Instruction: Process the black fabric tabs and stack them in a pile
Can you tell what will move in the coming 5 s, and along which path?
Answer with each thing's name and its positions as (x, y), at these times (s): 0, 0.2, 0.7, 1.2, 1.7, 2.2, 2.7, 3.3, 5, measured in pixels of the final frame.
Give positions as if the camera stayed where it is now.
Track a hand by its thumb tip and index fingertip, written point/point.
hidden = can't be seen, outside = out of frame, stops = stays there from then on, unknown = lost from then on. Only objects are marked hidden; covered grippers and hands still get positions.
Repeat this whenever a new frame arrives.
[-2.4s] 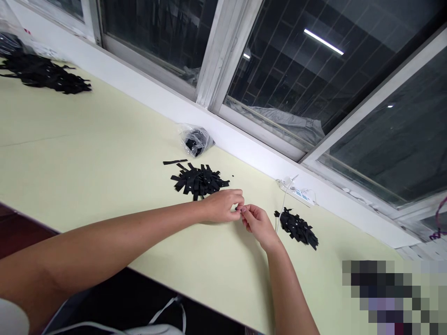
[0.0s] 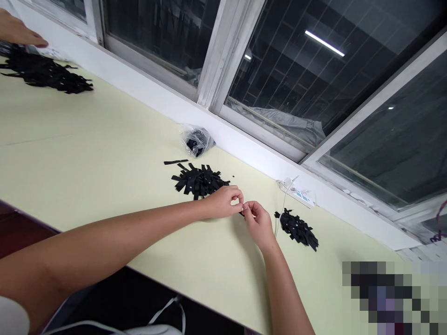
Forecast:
right hand: (244, 206)/(242, 210) (243, 208)/(240, 211) (244, 207)/(241, 212) (247, 204)/(244, 209) (243, 209)/(242, 214) (243, 208)/(242, 215) (243, 205)/(242, 213) (252, 200)/(253, 208) (247, 206)/(244, 208)

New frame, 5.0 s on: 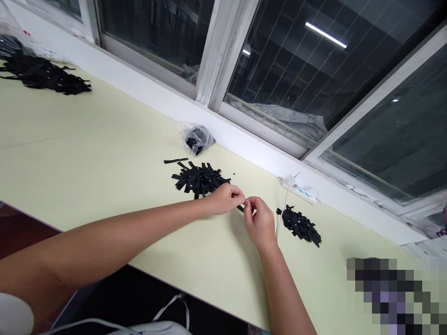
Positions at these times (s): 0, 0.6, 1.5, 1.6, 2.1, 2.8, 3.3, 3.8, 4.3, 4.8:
right hand: (248, 203)/(245, 205) (249, 202)/(246, 203) (349, 282)/(352, 289) (339, 270)/(342, 275) (244, 203)/(242, 201) (246, 198)/(247, 197) (247, 198)/(251, 197) (248, 197)/(253, 198) (251, 200)/(257, 204) (248, 203)/(255, 207)

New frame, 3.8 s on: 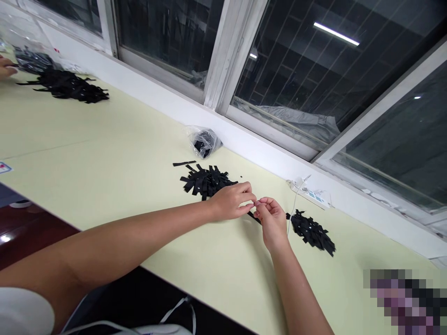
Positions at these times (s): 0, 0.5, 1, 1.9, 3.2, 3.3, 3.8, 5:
right hand: (257, 201)/(261, 201) (259, 204)/(265, 207) (256, 206)/(264, 211) (253, 206)/(262, 210) (256, 201)/(259, 201) stops

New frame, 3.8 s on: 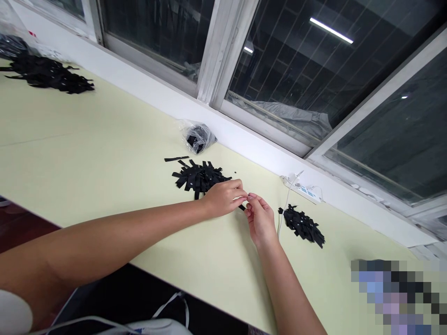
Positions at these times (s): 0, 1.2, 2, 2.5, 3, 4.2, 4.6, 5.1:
left hand: (245, 198)/(247, 200) (244, 200)/(246, 202) (243, 198)/(246, 200) (243, 198)/(245, 201) (242, 198)/(246, 197) (240, 201)/(243, 200) (239, 202)/(242, 203) (236, 207)/(239, 207)
right hand: (248, 196)/(250, 195) (247, 198)/(249, 198) (247, 197)/(250, 196) (246, 197)/(249, 197) (245, 197)/(248, 196) (244, 199)/(248, 199) (243, 202)/(246, 200) (241, 207)/(242, 202)

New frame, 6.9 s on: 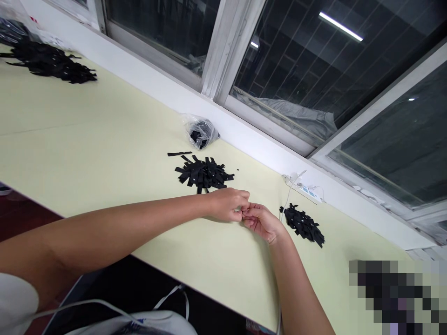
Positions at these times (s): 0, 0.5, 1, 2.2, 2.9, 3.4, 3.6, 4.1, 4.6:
left hand: (239, 214)/(241, 216) (240, 215)/(242, 217) (237, 218)/(240, 219) (247, 206)/(239, 206) (245, 206)/(237, 205) (241, 204)/(239, 206) (242, 200)/(239, 202) (243, 199)/(242, 199) (240, 197)/(245, 197)
right hand: (244, 215)/(244, 211) (244, 216)/(244, 212) (242, 218)/(242, 214) (245, 207)/(248, 199) (244, 204)/(247, 198) (243, 208)/(240, 199) (246, 205)/(243, 195) (249, 202)/(245, 200) (256, 205)/(255, 208)

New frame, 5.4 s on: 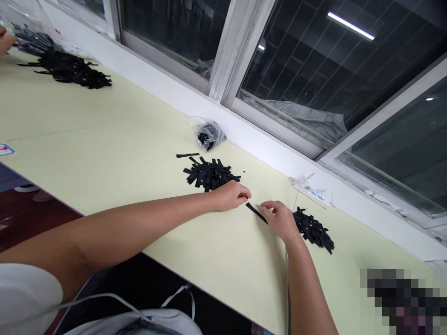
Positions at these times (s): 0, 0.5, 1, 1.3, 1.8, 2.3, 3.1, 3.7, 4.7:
black fabric strip: (257, 213) (255, 209) (256, 210) (258, 204) (259, 202) (262, 200) (261, 198) (261, 198) (254, 194)
left hand: (244, 199)/(251, 201) (247, 201)/(252, 204) (247, 202)/(252, 205) (252, 200)/(257, 202) (258, 197)/(258, 199) (261, 199)/(261, 201) (257, 200)/(255, 197) (254, 198)/(253, 200) (250, 192)/(252, 196)
right hand: (261, 208)/(260, 208) (260, 208)/(258, 209) (258, 210)/(254, 210) (259, 203)/(260, 204) (261, 200)/(263, 199) (259, 201)/(264, 197) (258, 199)/(262, 198) (255, 200)/(262, 198) (259, 205)/(257, 201)

